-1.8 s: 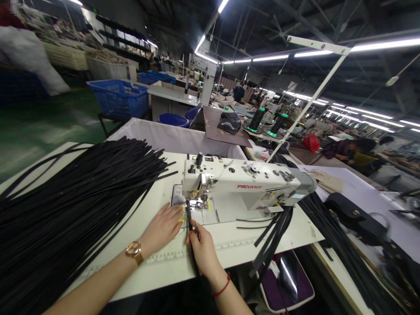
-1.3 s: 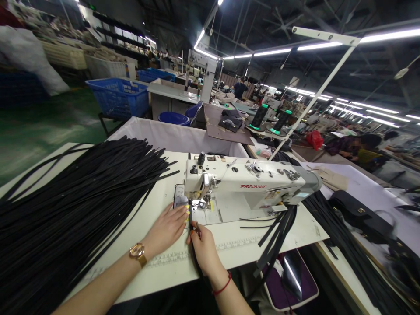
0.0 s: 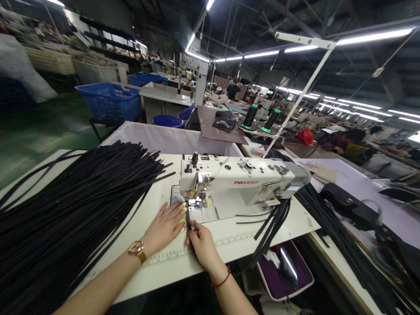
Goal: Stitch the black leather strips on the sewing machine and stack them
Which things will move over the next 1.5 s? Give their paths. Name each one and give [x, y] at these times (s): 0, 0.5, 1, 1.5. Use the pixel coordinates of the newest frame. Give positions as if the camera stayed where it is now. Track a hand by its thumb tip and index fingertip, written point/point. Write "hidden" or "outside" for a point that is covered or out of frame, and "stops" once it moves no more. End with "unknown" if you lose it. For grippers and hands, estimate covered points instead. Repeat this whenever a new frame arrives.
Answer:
black leather strip: [188, 223] [187, 235] [190, 219] [192, 251]
small thread snips: [196, 227] [192, 230] [188, 233] [179, 209]
right hand: [192, 232]/[185, 231] [192, 291]/[187, 270] [191, 230]/[188, 237] [180, 202]/[177, 207]

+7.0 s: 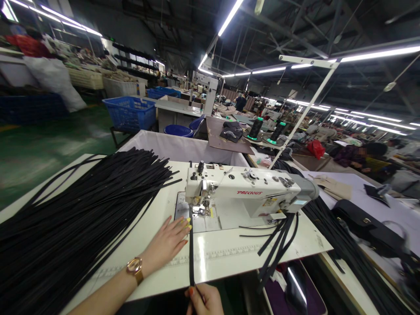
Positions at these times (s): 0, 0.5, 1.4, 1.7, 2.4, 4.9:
black leather strip: [191, 242] [191, 241] [191, 236] [191, 229] [191, 215] [175, 178]
small thread snips: [199, 293] [200, 293] [199, 293] [199, 292] [214, 250] [212, 252]
left hand: [186, 240]/[193, 229] [186, 240]/[192, 228] [186, 240]/[192, 228] [187, 240]/[192, 228] [188, 239]/[192, 227] [188, 208]/[184, 209]
right hand: [191, 285]/[183, 298] [190, 286]/[183, 298] [190, 285]/[183, 300] [191, 285]/[184, 301] [218, 250]/[211, 248] [216, 251]/[211, 253]

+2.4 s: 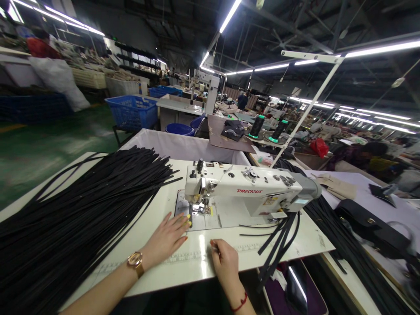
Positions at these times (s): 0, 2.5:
black leather strip: [190, 213] [175, 176]
left hand: [187, 237]/[192, 224] [187, 206]/[184, 207]

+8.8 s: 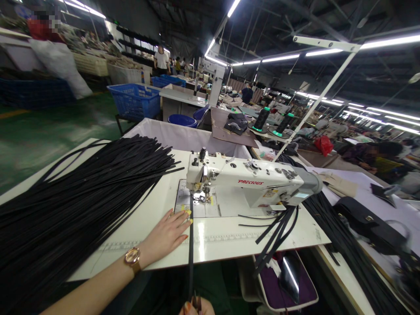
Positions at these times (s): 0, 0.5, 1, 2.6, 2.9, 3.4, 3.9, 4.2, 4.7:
black leather strip: hidden hidden hidden [275, 244] [269, 248] [230, 253] [186, 258] [194, 246] [193, 230]
small thread snips: hidden hidden hidden [276, 251] [256, 260] [233, 274] [203, 293] [205, 271] [202, 232]
left hand: [187, 235]/[192, 223] [186, 235]/[192, 222] [187, 235]/[192, 223] [188, 225]/[193, 213] [188, 220]/[193, 209] [189, 219]/[193, 207] [189, 218]/[193, 206] [188, 217]/[193, 206] [186, 210]/[191, 203]

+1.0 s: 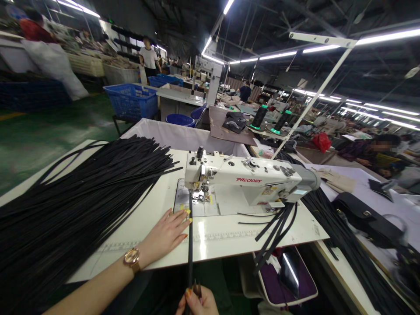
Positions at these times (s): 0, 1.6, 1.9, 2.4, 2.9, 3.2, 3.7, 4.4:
black leather strip: hidden [275, 240] [268, 244] [229, 250] [185, 257] [194, 245] [192, 228] [190, 229]
small thread snips: hidden [275, 247] [256, 257] [233, 271] [203, 291] [205, 269] [201, 231] [198, 225]
left hand: [186, 234]/[191, 222] [187, 224]/[192, 212] [187, 220]/[192, 208] [188, 218]/[192, 207] [188, 217]/[192, 206] [187, 216]/[192, 205] [185, 210]/[190, 203] [186, 213]/[191, 205]

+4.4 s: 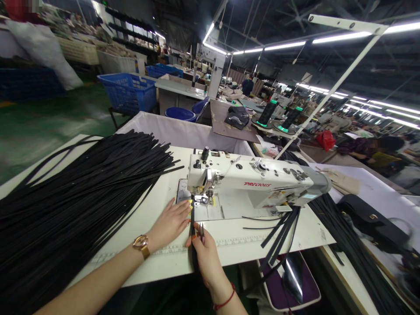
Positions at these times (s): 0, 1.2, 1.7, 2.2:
small thread snips: [201, 233] [203, 241] [207, 267] hidden
right hand: [194, 235]/[191, 225] [196, 243]/[193, 230] [198, 259]/[194, 245] [207, 251]/[202, 248]

